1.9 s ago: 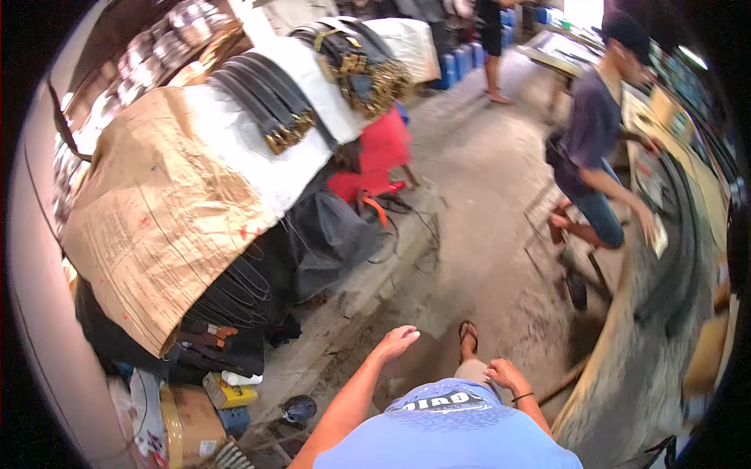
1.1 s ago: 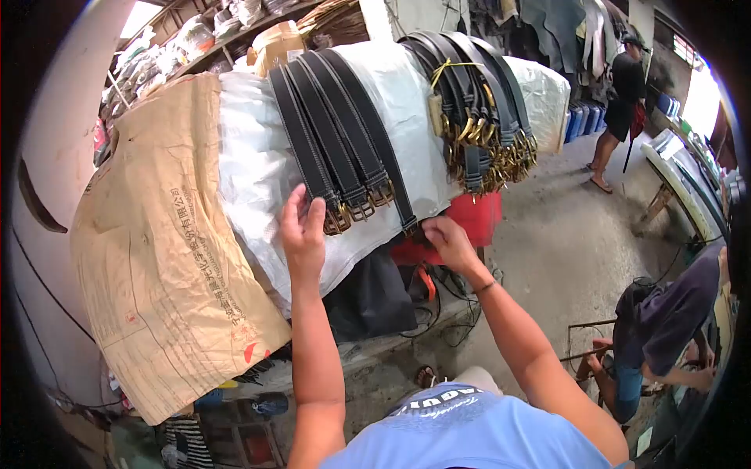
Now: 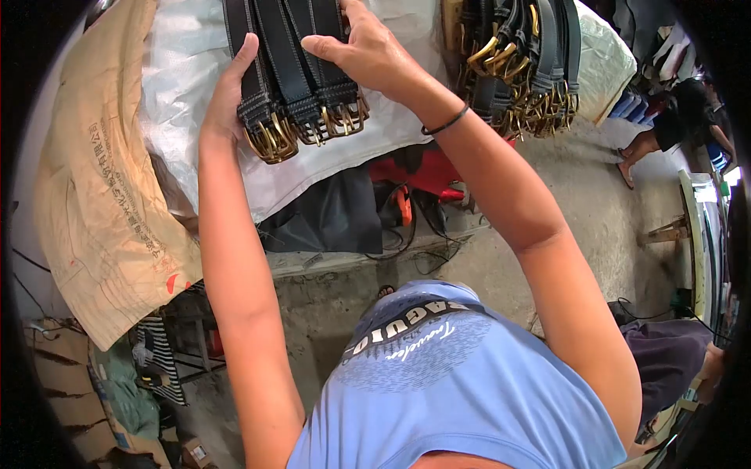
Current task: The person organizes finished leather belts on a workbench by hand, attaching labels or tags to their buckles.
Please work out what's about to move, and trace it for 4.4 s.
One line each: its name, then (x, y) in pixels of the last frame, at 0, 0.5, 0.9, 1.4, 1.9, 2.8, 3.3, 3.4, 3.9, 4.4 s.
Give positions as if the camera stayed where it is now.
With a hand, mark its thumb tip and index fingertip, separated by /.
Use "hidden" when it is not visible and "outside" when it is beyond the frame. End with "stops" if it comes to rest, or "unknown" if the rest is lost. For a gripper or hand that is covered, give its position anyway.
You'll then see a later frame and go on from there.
bunch of black leather belts with brass buckles: (293, 47) (296, 48) (285, 11) (283, 51) (302, 61) (315, 58) (314, 68) (310, 69) (324, 137) (321, 198)
left hand: (257, 35)/(283, 46) (270, 43)/(292, 49) (271, 44)/(290, 43) (288, 185)/(299, 164) (336, 235)/(341, 201) (382, 230)/(371, 204) (388, 234)/(373, 206) (384, 252)/(368, 213) (398, 315)/(379, 278) (401, 384)/(387, 347)
right hand: (316, 34)/(330, 3) (285, 61)/(285, 36) (284, 64)/(280, 41) (322, 212)/(330, 156) (376, 246)/(371, 212) (415, 227)/(412, 202) (377, 204)/(363, 167) (374, 218)/(358, 192) (395, 308)/(373, 276) (380, 125)/(261, 138)

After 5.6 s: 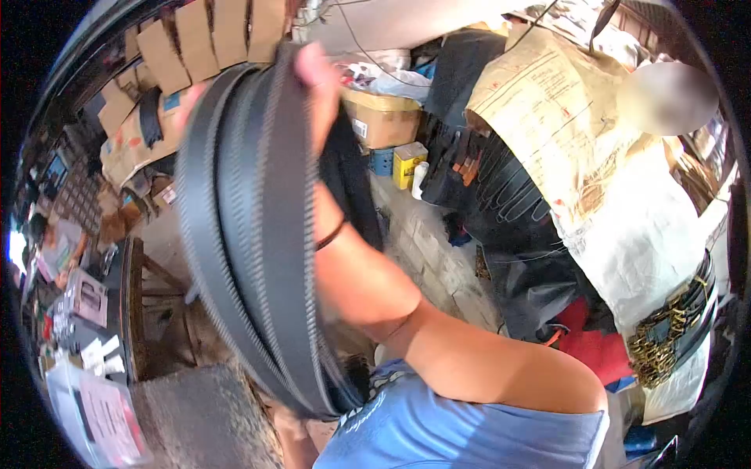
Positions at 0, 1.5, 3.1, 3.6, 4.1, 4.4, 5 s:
bunch of black leather belts with brass buckles: (252, 199) hidden (108, 155) (95, 160) (74, 185) (65, 199) (47, 220)
right hand: (326, 45)/(224, 96) (251, 238)/(249, 255) (198, 200)/(199, 200) (144, 182)/(146, 183) (101, 203)/(103, 204) (89, 217)/(91, 218) (71, 238)/(72, 240)

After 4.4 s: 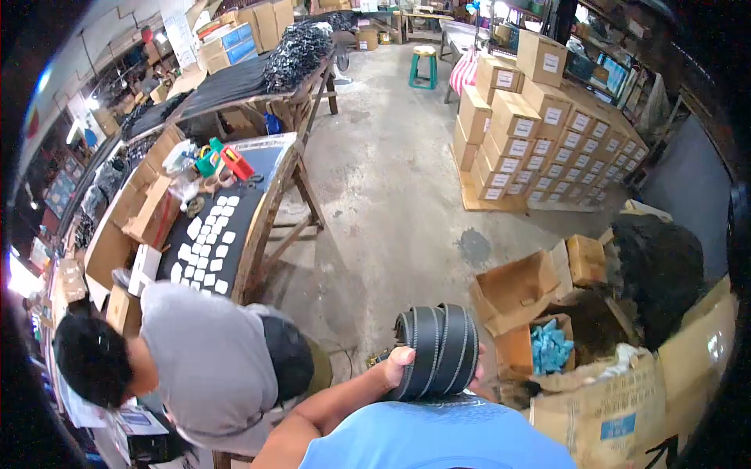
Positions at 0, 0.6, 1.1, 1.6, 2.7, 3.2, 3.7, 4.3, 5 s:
bunch of black leather belts with brass buckles: (437, 349) (430, 140) (373, 79) (376, 53) (396, 24) (404, 6) (405, 10) (431, 4) (448, 12)
left hand: (410, 356)/(479, 349) (418, 132)/(456, 140) (364, 72)/(393, 72) (375, 47)/(392, 50) (390, 15)/(404, 18) (400, 4)/(398, 2) (404, 9)/(403, 11) (414, 16)/(415, 22) (429, 18)/(425, 19)
right hand: (454, 342)/(458, 339) (443, 223)/(442, 224) (373, 151)/(371, 154) (379, 106)/(375, 111) (406, 33)/(403, 38) (419, 13)/(410, 16) (418, 7)/(406, 8) outside (466, 2)/(469, 4)

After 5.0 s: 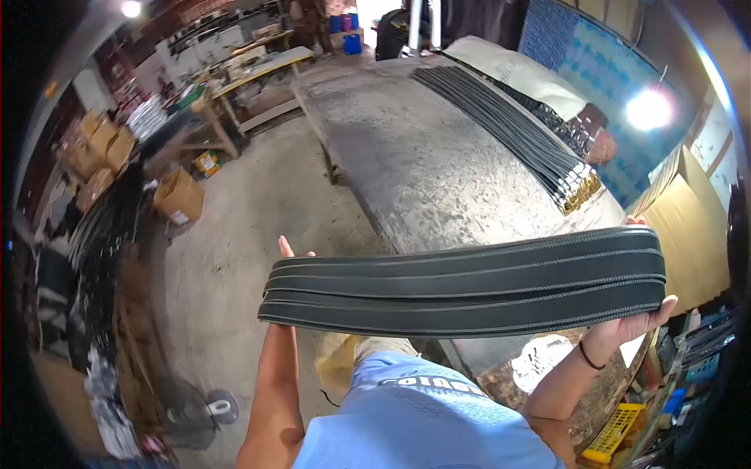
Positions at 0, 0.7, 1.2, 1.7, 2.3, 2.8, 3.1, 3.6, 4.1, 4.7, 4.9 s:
bunch of black leather belts with brass buckles: (464, 287) (436, 168) (381, 144) (379, 165) (375, 165) (374, 164) (368, 157) (375, 206) (368, 147) (380, 188) (364, 143)
left hand: (307, 253)/(288, 254) (375, 124)/(372, 103) (374, 105)/(378, 86) (349, 126)/(354, 114) (344, 133)/(346, 124) (339, 131)/(336, 126) (330, 119)/(332, 115) (297, 125)/(293, 130) (330, 101)/(324, 109) (359, 116)/(359, 108) (357, 120)/(360, 113)
right hand: (672, 297)/(644, 227) (569, 253)/(571, 230) (489, 242)/(505, 240) (468, 251)/(466, 253) (469, 248)/(464, 250) (464, 246)/(460, 249) (468, 248)/(462, 255) (467, 250)/(462, 261) (466, 243)/(462, 258) (426, 199)/(451, 200) (397, 166)/(415, 164)

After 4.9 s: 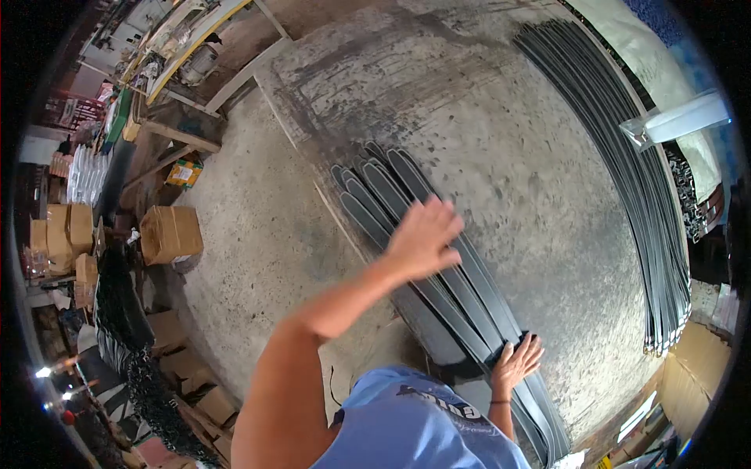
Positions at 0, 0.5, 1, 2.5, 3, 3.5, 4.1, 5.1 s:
left hand: (457, 254)/(458, 217) (432, 181)/(426, 157) (372, 140)/(356, 122) (371, 175)/(395, 183) (379, 170)/(388, 169) (447, 201)/(414, 165) (471, 229)/(436, 191) (431, 305)/(419, 268)

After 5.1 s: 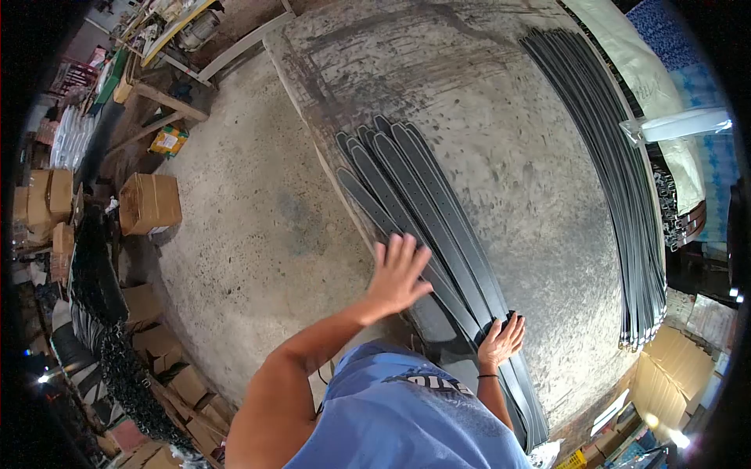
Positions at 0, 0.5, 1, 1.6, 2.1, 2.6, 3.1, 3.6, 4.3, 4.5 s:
left hand: (425, 277)/(416, 239) (438, 210)/(407, 173) (361, 132)/(340, 116) (398, 153)/(373, 133) (375, 129)/(365, 130) (425, 135)/(405, 114) (374, 137)/(356, 114) (410, 217)/(377, 192) stops

